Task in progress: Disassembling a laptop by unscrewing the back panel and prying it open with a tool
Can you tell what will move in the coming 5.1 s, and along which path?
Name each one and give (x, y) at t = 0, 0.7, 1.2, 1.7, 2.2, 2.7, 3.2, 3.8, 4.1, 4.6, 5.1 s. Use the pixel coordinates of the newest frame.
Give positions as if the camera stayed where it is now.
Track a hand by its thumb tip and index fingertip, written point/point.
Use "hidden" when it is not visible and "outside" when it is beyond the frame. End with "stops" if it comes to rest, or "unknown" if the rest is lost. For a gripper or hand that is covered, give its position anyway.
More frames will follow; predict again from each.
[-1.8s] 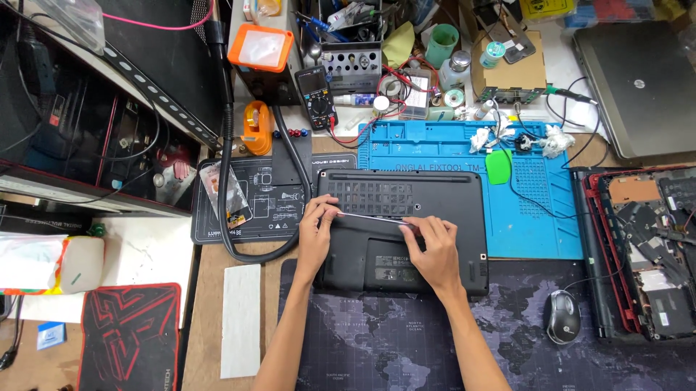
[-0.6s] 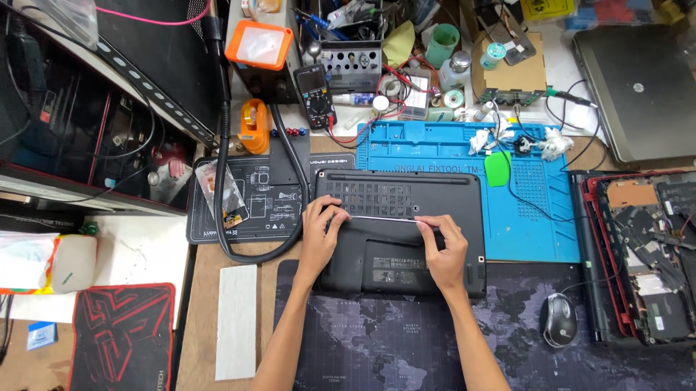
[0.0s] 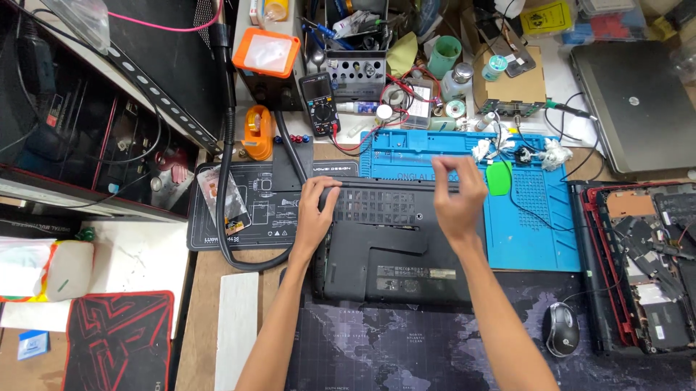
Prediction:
black L-shaped access cover: (352, 252) (352, 252) (352, 252) (352, 252) (354, 249) (357, 236) (360, 235) (312, 221) (261, 203) (241, 200) (236, 197)
left hand: (335, 189)/(342, 187) (339, 190)/(341, 192) (338, 191)/(341, 192) (340, 191)/(342, 194) (344, 201)/(347, 194) (339, 209)/(344, 197) (339, 222)/(347, 217) (243, 238)/(252, 216) (219, 239)/(226, 220) (222, 238)/(231, 221) (236, 230)/(236, 223)
right hand: (436, 159)/(431, 162) (380, 76)/(381, 78) (396, 87)/(362, 52) (356, 235)/(355, 211) (380, 245)/(377, 224) (388, 237)/(389, 220) (391, 236)/(395, 219) (341, 212)/(340, 198) (284, 191)/(285, 178) (262, 195)/(262, 184) (252, 193)/(252, 183)

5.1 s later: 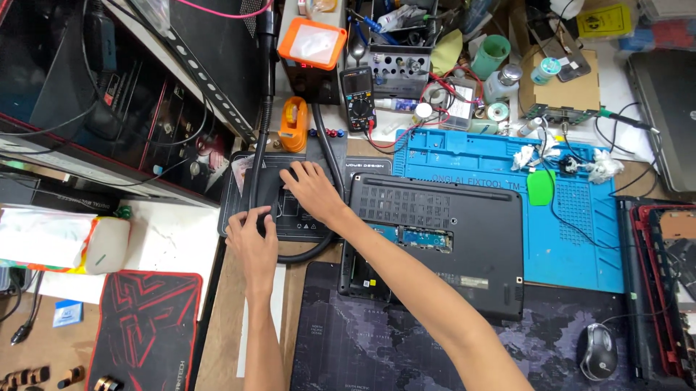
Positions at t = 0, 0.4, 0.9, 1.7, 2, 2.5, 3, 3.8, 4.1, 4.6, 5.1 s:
left hand: (268, 219)/(269, 212) (257, 218)/(270, 200) (335, 224)/(360, 204) (384, 213)/(382, 193) (383, 213)/(381, 194) (384, 191)/(377, 177) (394, 181)/(387, 166) (394, 184)/(389, 171) (394, 184)/(389, 170) (393, 183)/(389, 171) (384, 179)/(382, 170)
right hand: (285, 184)/(285, 174) (302, 197)/(302, 179) (434, 205)/(445, 184) (445, 209)/(454, 189) stops

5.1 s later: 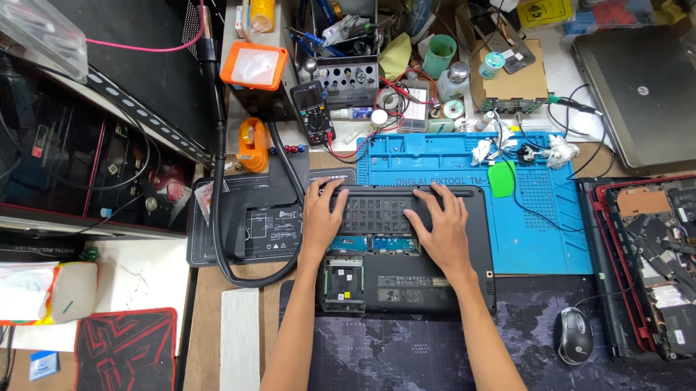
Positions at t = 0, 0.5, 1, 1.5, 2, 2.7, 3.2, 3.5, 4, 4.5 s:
long black spudger: hidden hidden hidden hidden (354, 92) (419, 199) (427, 209) stops
left hand: (345, 192)/(343, 182) (347, 190)/(344, 181) (348, 191)/(344, 181) (348, 192)/(343, 180) (347, 191)/(343, 182) (339, 189)/(329, 179) (355, 216)/(339, 189) (352, 216)/(338, 190) stops
right hand: (406, 212)/(414, 192) (359, 163)/(355, 151) (344, 123)/(344, 118) (337, 89)/(334, 82) (358, 101)/(357, 101) (420, 201)/(414, 194) (427, 211)/(425, 207) stops

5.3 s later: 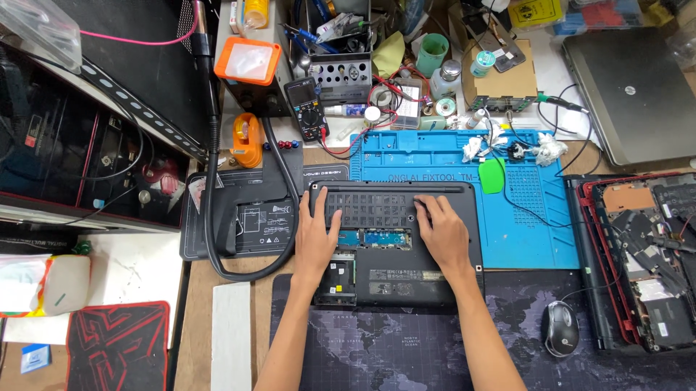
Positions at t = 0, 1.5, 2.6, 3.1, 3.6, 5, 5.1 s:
black laptop: (393, 244) (394, 243) (412, 223) (422, 216) (423, 220) (419, 230) (419, 229)
long black spudger: (418, 202) (481, 212) (552, 211) (556, 236) (549, 244) (647, 240) (665, 235)
left hand: (338, 213)/(325, 189) (327, 213)/(312, 193) (304, 202)/(301, 182) (297, 214)/(289, 193) (359, 225)/(364, 200) (470, 238)/(466, 226) (470, 240)/(465, 228)
right hand: (418, 208)/(416, 202) (462, 205)/(477, 204) (521, 203)/(533, 200) (534, 213)/(547, 197) (533, 224)/(541, 207) (608, 222)/(595, 206) (606, 221)/(614, 215)

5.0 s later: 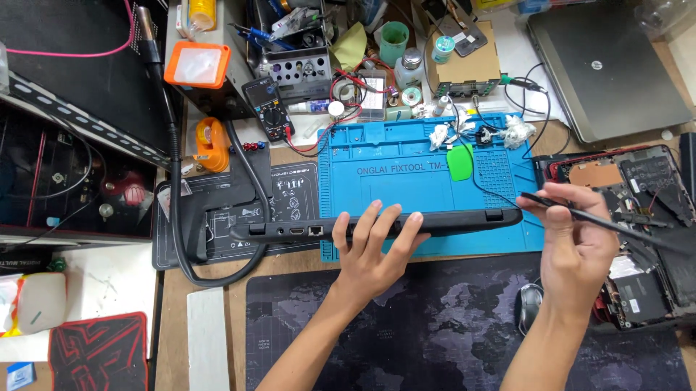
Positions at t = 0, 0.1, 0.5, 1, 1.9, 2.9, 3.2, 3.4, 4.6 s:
black laptop: (376, 225) (376, 225) (377, 225) (379, 226) (355, 236) (349, 234) (348, 224) (348, 223) (348, 231)
long black spudger: (596, 220) (610, 214) (613, 212) (599, 198) (545, 195) (553, 197) (585, 222) (584, 218) (572, 213)
left hand: (428, 230)/(418, 219) (429, 232)/(418, 220) (428, 231)/(418, 221) (411, 235)/(411, 222) (271, 241)/(241, 229) (439, 252)/(438, 234) (441, 227)/(439, 208) (441, 223)/(440, 207) (431, 233)/(441, 223)
right hand: (557, 205)/(548, 189) (553, 204)/(564, 197) (557, 207)/(568, 207) (562, 192)/(560, 189) (520, 185)/(515, 187) (505, 185)/(506, 182) (506, 210)/(515, 201) (509, 206)/(515, 203) (509, 210)/(510, 213)

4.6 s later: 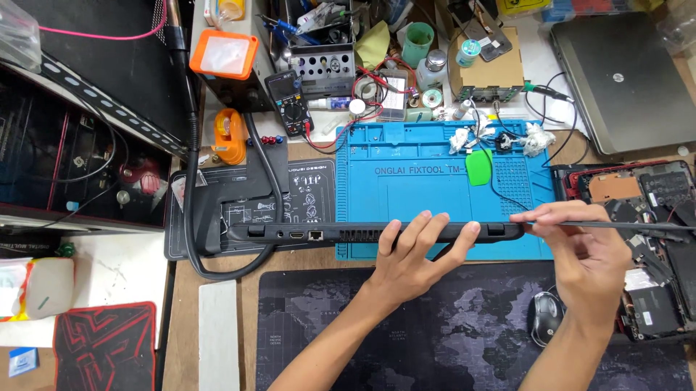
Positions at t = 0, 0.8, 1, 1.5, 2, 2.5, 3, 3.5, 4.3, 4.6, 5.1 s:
black laptop: (376, 231) (376, 232) (377, 230) (377, 230) (377, 233) (374, 218) (376, 214) (379, 214) (386, 234) (388, 253) (392, 260)
long black spudger: (609, 225) (618, 218) (620, 217) (588, 194) (574, 173) (586, 172) (611, 190) (546, 200) (543, 180) (520, 195) (501, 219)
left hand: (461, 237)/(474, 228) (470, 235)/(473, 228) (470, 236)/(472, 227) (472, 235)/(471, 227) (469, 236)/(472, 231) (473, 224)/(469, 205) (474, 210)/(468, 187) (313, 214)/(287, 187) (288, 203)/(281, 199) (306, 216)/(294, 214) (322, 218)/(310, 214)
right hand: (542, 218)/(543, 222) (549, 219)/(549, 221) (547, 217)/(548, 219) (537, 211)/(543, 211) (533, 212)/(529, 207) (538, 195)/(539, 189) (587, 186)/(572, 188) (536, 217)/(508, 222) (490, 186)/(516, 206) (476, 209)/(498, 221) (462, 231)/(486, 244)

